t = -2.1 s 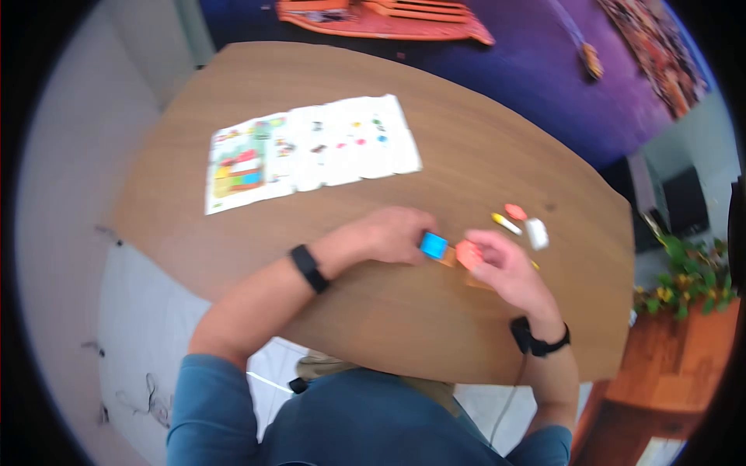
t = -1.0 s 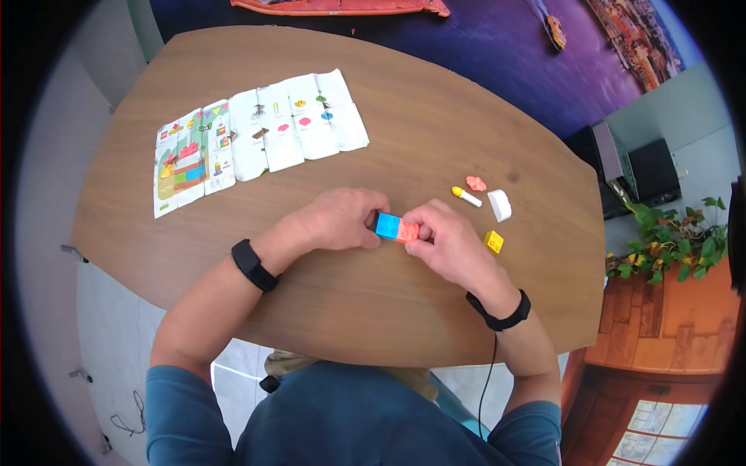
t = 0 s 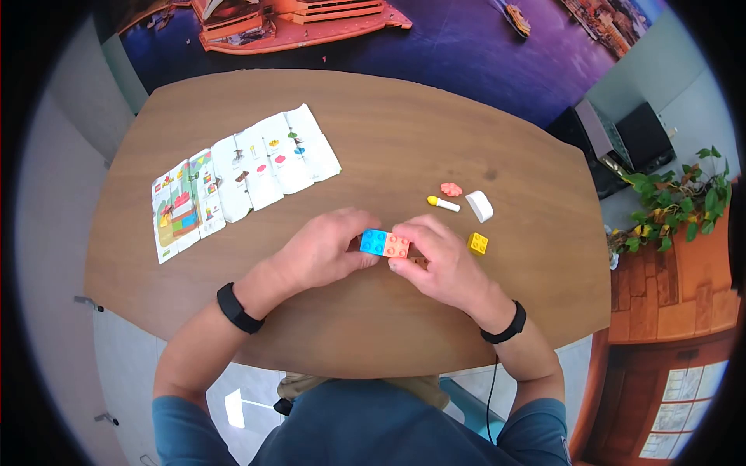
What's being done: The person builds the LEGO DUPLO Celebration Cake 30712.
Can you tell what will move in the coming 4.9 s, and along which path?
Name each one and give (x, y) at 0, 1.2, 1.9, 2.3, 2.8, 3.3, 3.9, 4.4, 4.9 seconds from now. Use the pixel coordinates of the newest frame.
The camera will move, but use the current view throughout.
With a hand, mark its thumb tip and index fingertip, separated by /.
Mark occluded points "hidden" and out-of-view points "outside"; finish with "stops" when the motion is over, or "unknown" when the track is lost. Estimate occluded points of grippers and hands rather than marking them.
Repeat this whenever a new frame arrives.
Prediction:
blue brick with brown base plate: (374, 242) (356, 240) (361, 240) (363, 240) (365, 240) (362, 242) (363, 252) (366, 254) (370, 256)
coral pink square brick: (396, 247) (389, 220) (380, 243) (381, 244) (384, 244) (381, 252) (382, 254) stops
brown 2x4 plate: (424, 269) (424, 269) hidden hidden (428, 266) (390, 243) (374, 242) stops
left hand: (373, 255)/(375, 229) (346, 252)/(352, 226) (355, 254)/(351, 228) (361, 256)/(355, 230) (361, 259)/(361, 230) (351, 258)/(359, 233) (353, 256)/(361, 232) (367, 257)/(365, 229) (367, 260)/(366, 232)
right hand: (394, 260)/(395, 227) (403, 225)/(389, 201) (388, 248)/(375, 230) (384, 250)/(375, 233) (439, 274)/(436, 254) (400, 252)/(394, 233) (379, 253)/(372, 238) (457, 231)/(453, 213) (444, 249)/(431, 228)

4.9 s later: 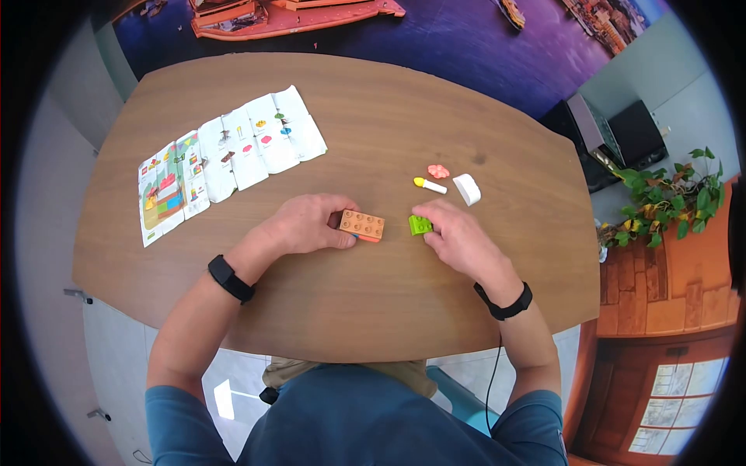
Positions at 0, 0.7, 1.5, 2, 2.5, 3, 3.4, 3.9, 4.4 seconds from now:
lime green square brick: (420, 225) (412, 229) (404, 235) (407, 238) (413, 240) (418, 241) (414, 245) (408, 247) (393, 227)
left hand: (352, 240)/(352, 213) (344, 242)/(345, 214) (334, 239)/(345, 217) (339, 240)/(346, 217) stops
right hand: (431, 231)/(419, 208) (415, 243)/(406, 216) (411, 247)/(401, 221) (419, 250)/(404, 227) (433, 250)/(414, 225) (428, 252)/(414, 220) (425, 259)/(415, 228) (418, 269)/(415, 227) (404, 243)/(404, 216)

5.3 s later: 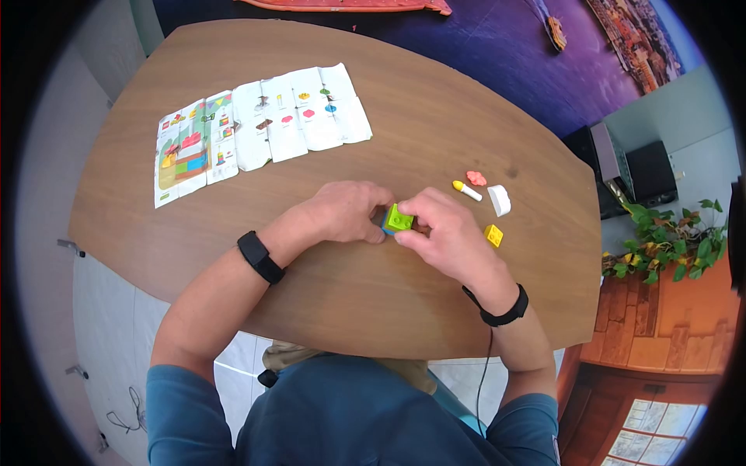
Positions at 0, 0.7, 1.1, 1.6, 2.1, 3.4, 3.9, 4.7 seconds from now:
yellow square brick: hidden (494, 238) (485, 245) (486, 245) (487, 247) (452, 239) (439, 248) (444, 234)
right hand: (404, 231)/(404, 211) (495, 248)/(497, 227) (483, 248)/(482, 230) (481, 249)/(484, 221) (485, 256)/(479, 227) (455, 256)/(457, 217) (452, 249)/(446, 232) (450, 255)/(458, 222)

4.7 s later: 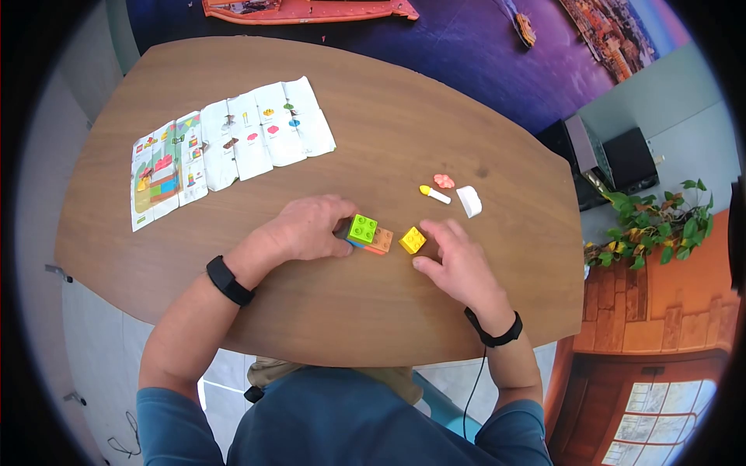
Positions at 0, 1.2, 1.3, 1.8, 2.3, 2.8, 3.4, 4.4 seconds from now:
yellow square brick: (413, 240) (418, 244) (418, 240) (422, 242) (419, 260) (402, 251) (402, 259) (383, 233)
right hand: (420, 261)/(426, 227) (422, 249)/(417, 221) (416, 248)/(415, 216) (416, 250)/(418, 228) (410, 268)/(433, 235) (419, 266)/(430, 241) (405, 272)/(407, 241) (386, 245)/(386, 219)

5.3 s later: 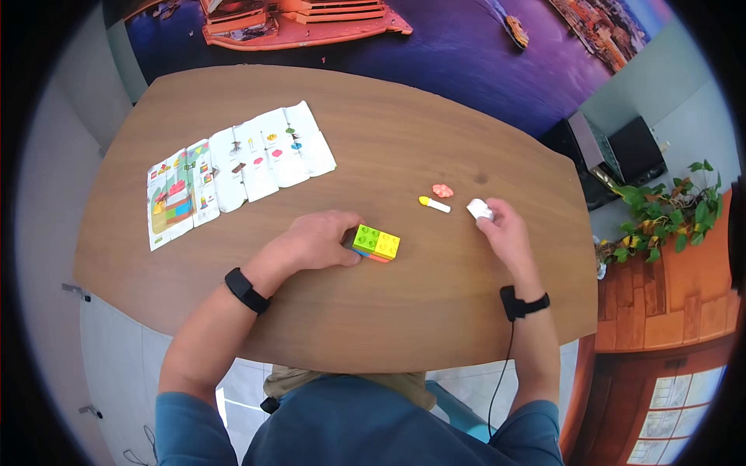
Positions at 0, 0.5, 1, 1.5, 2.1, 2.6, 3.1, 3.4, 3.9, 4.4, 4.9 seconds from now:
blue brick with brown base plate: (361, 253) (374, 253) (375, 253) (375, 255) (376, 258) (366, 256) stops
white curved brick: (479, 210) (398, 233) (387, 237) (383, 239) (431, 228) (439, 239) (440, 240) (439, 239) stops
left hand: (357, 256)/(356, 229) (369, 258)/(369, 226) (370, 258)/(367, 231) (388, 260)/(380, 227) (377, 268)/(376, 229) (334, 253)/(337, 217) (217, 214)/(205, 187) (234, 214)/(221, 188) (237, 217)/(220, 187) (305, 243)/(289, 200) (299, 231)/(271, 181)
right hand: (477, 217)/(484, 198) (413, 247)/(405, 219) (402, 250)/(391, 225) (397, 252)/(391, 226) (440, 242)/(439, 222) (456, 240)/(457, 226) (465, 231)/(467, 224) (457, 241)/(460, 230) (445, 251)/(443, 232) stops

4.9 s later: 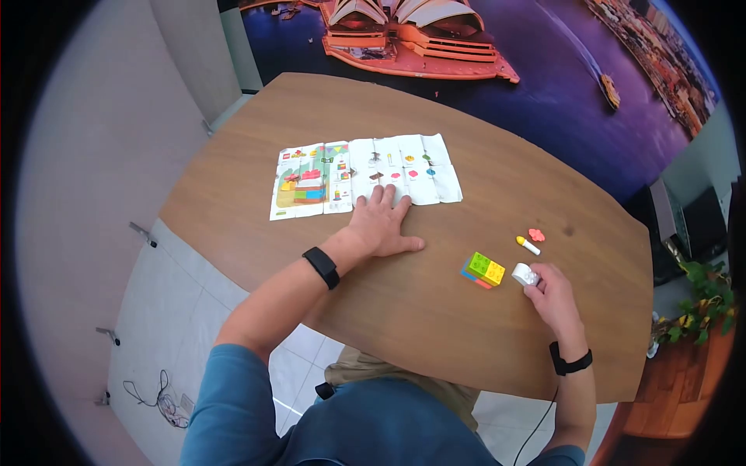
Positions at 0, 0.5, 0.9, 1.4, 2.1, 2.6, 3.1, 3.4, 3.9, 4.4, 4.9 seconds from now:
blue brick with brown base plate: (469, 274) (469, 274) (469, 274) (469, 274) (471, 276) (469, 273) (474, 262) (474, 259) (480, 275) (499, 269) (480, 260)
coral pink square brick: (483, 284) (483, 284) (483, 284) (483, 284) (482, 281) (481, 280) (488, 267) (493, 259) (494, 255) (496, 251) hidden
lime green square brick: (479, 264) (479, 264) (479, 264) (479, 264) (473, 270) (471, 267) (478, 256) (477, 252) (486, 269) (508, 263) (485, 256)
yellow square brick: (494, 274) (494, 274) (494, 274) (494, 274) (483, 275) (484, 273) (494, 262) (498, 253) (502, 249) (506, 245) hidden
white curved brick: (525, 275) (524, 274) (523, 273) (522, 272) (485, 261) (485, 259) (491, 247) (491, 242) (495, 253) (520, 253) (500, 248)
left hand: (420, 240)/(402, 194) (420, 240)/(402, 196) (421, 240)/(403, 196) (420, 239)/(406, 195) (465, 275)/(465, 256) (463, 273)/(466, 252) (466, 264)/(467, 245) (472, 265)/(468, 243) (454, 282)/(466, 258) (456, 277)/(469, 250) (469, 279)/(481, 236)
right hand: (530, 285)/(532, 268) (529, 286)/(532, 268) (527, 285)/(531, 267) (527, 283)/(530, 264) (495, 271)/(493, 248) (496, 280)/(499, 255) (532, 318)/(535, 294) (525, 302)/(524, 273) (497, 272)/(505, 226) (516, 273)/(514, 233) (510, 252)/(528, 226)

